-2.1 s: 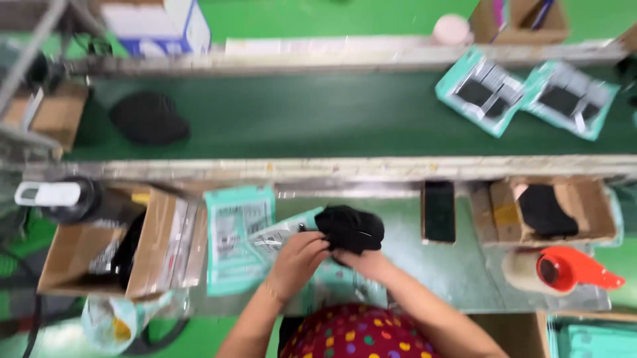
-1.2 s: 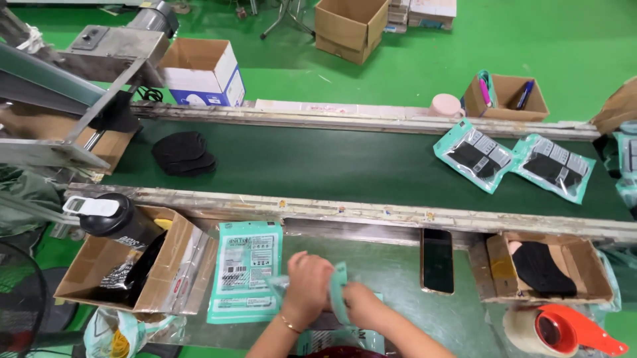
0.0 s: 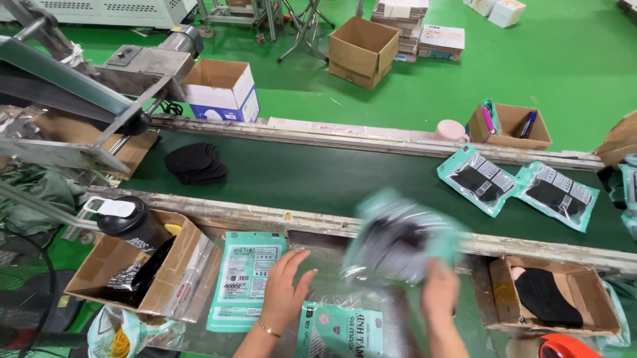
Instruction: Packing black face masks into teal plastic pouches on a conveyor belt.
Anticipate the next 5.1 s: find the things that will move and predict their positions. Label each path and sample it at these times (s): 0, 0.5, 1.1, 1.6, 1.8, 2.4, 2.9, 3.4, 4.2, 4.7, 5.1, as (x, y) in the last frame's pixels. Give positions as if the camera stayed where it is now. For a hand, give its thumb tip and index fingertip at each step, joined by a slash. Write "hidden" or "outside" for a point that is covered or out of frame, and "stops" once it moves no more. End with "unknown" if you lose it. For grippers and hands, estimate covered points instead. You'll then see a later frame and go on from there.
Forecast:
stack of black face masks: (400, 239) (619, 196) hidden hidden hidden hidden hidden hidden hidden hidden hidden
teal plastic pouch: (403, 239) (621, 198) hidden hidden hidden hidden hidden hidden hidden hidden hidden
stack of black face masks: (195, 163) (195, 163) (195, 163) (195, 163) (195, 163) (254, 166) (255, 174) (351, 273) (340, 303) (348, 290) (360, 270)
teal plastic pouch: (246, 279) (246, 279) (246, 279) (246, 279) (246, 279) (246, 279) (246, 279) (246, 279) (246, 279) (249, 277) (286, 249)
left hand: (312, 273)/(306, 254) (347, 306)/(349, 286) (347, 308)/(349, 288) (320, 291)/(328, 276) (283, 241)/(280, 226) (263, 177)/(263, 163) (269, 195)/(267, 174) (332, 299)/(348, 277) (324, 302)/(330, 280) (263, 256)/(255, 254) (308, 291)/(313, 288)
right hand: (431, 262)/(425, 263) (346, 301)/(348, 294) (348, 304)/(347, 296) (348, 304)/(349, 297) (347, 305)/(346, 301) (349, 303)/(349, 297) (348, 306)/(347, 300) (361, 279)/(356, 261) (341, 319)/(343, 285) (349, 307)/(353, 286) (350, 290)/(348, 287)

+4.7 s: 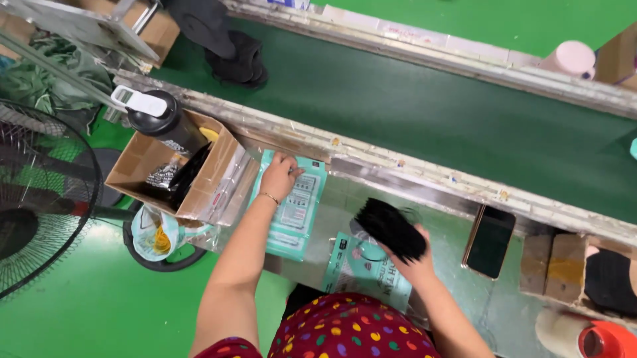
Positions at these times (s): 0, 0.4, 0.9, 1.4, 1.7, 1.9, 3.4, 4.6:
stack of black face masks: (391, 230) (419, 211) (413, 243) (374, 281) (373, 308) (374, 304) (581, 194) hidden
teal plastic pouch: (291, 204) (348, 190) (368, 232) (362, 254) (369, 279) (374, 282) (575, 202) hidden
stack of black face masks: (237, 60) (237, 60) (237, 60) (237, 60) (237, 60) (237, 60) (237, 60) (400, 228)
left hand: (302, 174)/(293, 171) (348, 224)/(354, 221) (363, 215)/(362, 206) (378, 225)/(380, 224) (378, 234)/(372, 225) (380, 242)/(374, 235) (325, 135)/(315, 112) (373, 268)/(383, 203)
right hand: (386, 243)/(394, 224) (390, 227)/(387, 223) (370, 249)/(367, 231) (368, 261)/(362, 254) (378, 246)/(374, 230) (378, 255)/(371, 241) (525, 232)/(512, 235) (394, 240)/(410, 213)

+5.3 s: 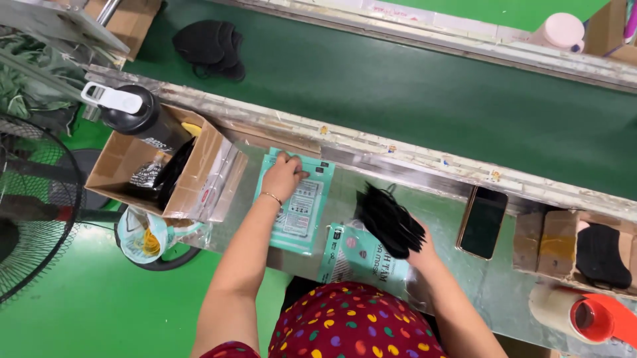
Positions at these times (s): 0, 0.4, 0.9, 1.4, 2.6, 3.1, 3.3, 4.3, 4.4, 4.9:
stack of black face masks: (391, 221) (395, 209) (407, 208) (361, 253) (365, 249) (361, 243) (363, 241) outside stops
teal plastic pouch: (296, 202) (329, 181) (358, 217) (359, 247) (365, 249) (361, 245) (362, 240) outside stops
stack of black face masks: (209, 49) (209, 49) (209, 49) (209, 49) (209, 49) (209, 49) (209, 49) (209, 49) (286, 60) (395, 203)
left hand: (307, 175)/(298, 171) (348, 203)/(350, 193) (367, 197)/(361, 182) (382, 216)/(379, 216) (377, 226)/(373, 220) (374, 223)/(375, 218) (372, 219)/(370, 214) (321, 102)/(286, 48) (315, 97)/(289, 55) (368, 207)/(376, 182)
right hand: (392, 234)/(392, 212) (381, 231)/(384, 221) (381, 227)/(381, 216) (367, 253)/(364, 245) (381, 233)/(380, 215) (382, 222)/(380, 219) (380, 226)/(377, 218) (412, 226)/(408, 219) (394, 235)/(389, 228) (399, 212)/(404, 192)

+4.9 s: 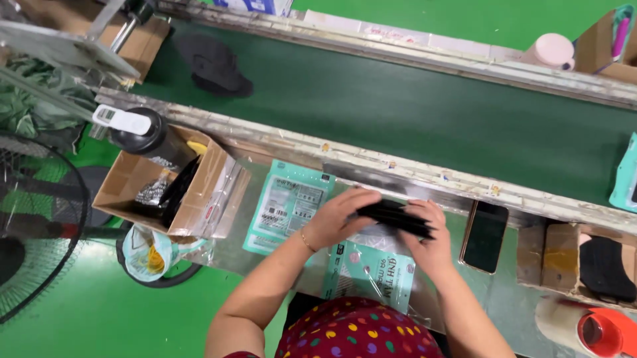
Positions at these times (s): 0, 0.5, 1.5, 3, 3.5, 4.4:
stack of black face masks: (395, 218) (388, 223) (388, 230) (391, 228) (381, 241) (366, 240)
teal plastic pouch: (289, 206) (289, 206) (294, 217) (329, 220) (348, 252) (351, 251)
left hand: (369, 223)/(377, 197) (362, 232)/(354, 181) (303, 182)/(297, 177) (349, 247)/(360, 245) (353, 222)/(354, 218) (364, 216)/(359, 219)
right hand: (400, 227)/(404, 207) (385, 245)/(397, 210) (380, 246)/(382, 231) (374, 252)/(372, 237) (369, 264)/(362, 243) (374, 258)/(370, 250)

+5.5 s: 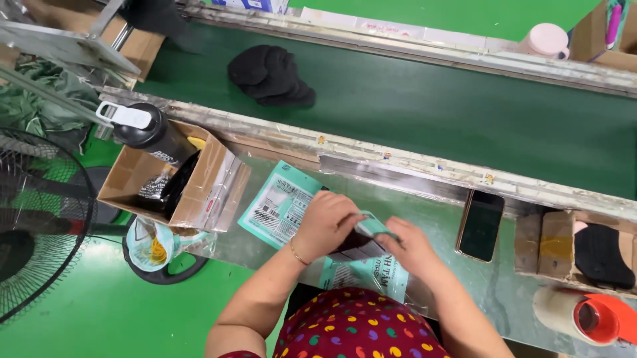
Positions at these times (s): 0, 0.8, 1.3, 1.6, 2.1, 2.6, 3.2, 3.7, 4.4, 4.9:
stack of black face masks: (355, 240) hidden hidden hidden hidden hidden hidden outside outside hidden
teal plastic pouch: (360, 239) outside outside outside outside outside outside outside outside hidden
stack of black face masks: (271, 76) (303, 84) (382, 216) (381, 228) (386, 223) (386, 221) (389, 219) (358, 231) (353, 252) (631, 150)
teal plastic pouch: (279, 205) (279, 205) (279, 205) (279, 205) (277, 205) (291, 198) (345, 233) (363, 226) (361, 254) (620, 153)
left hand: (362, 221)/(357, 218) (304, 108)/(306, 96) (368, 252)/(363, 188) (364, 234)/(364, 183) (322, 194)/(324, 187) (317, 196)/(309, 191) (355, 205)/(349, 186) (365, 207)/(364, 205) (383, 229)/(382, 224) (379, 209)/(383, 188)
right hand: (379, 238)/(384, 234) (418, 216)/(427, 200) (376, 240)/(402, 195) (383, 236)/(384, 214) (385, 232)/(385, 213) (383, 241)/(382, 224) (376, 240)/(378, 220) (383, 246)/(376, 232) (384, 232)/(388, 229) (629, 243)/(622, 229)

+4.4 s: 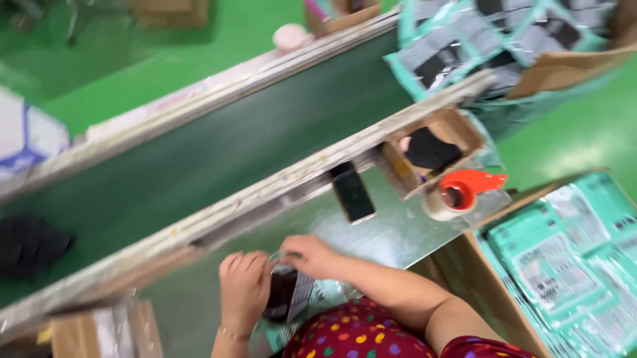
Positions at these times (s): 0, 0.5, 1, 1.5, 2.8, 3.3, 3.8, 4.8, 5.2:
stack of black face masks: (282, 292) (405, 69) (445, 61) stops
teal plastic pouch: (285, 290) (400, 75) (439, 56) stops
bundle of teal plastic pouches: (549, 271) (549, 271) (537, 258) (485, 187) (192, 311) (187, 286) stops
stack of black face masks: (32, 247) (32, 247) (32, 247) (32, 247) (32, 247) (32, 247) (32, 247) (32, 247) (95, 211)
left hand: (272, 263)/(269, 260) (269, 244)/(260, 225) (298, 255)/(285, 237) (329, 265)/(327, 238) (160, 322)/(165, 314) (252, 301)/(266, 287) outside unknown
right hand: (283, 260)/(286, 255) (429, 134)/(421, 127) (557, 247)/(572, 239) (507, 213)/(513, 199) (335, 260)/(335, 262) (258, 322)/(242, 320) (269, 311)/(250, 297) (303, 284)/(294, 269) (306, 279)/(298, 264)

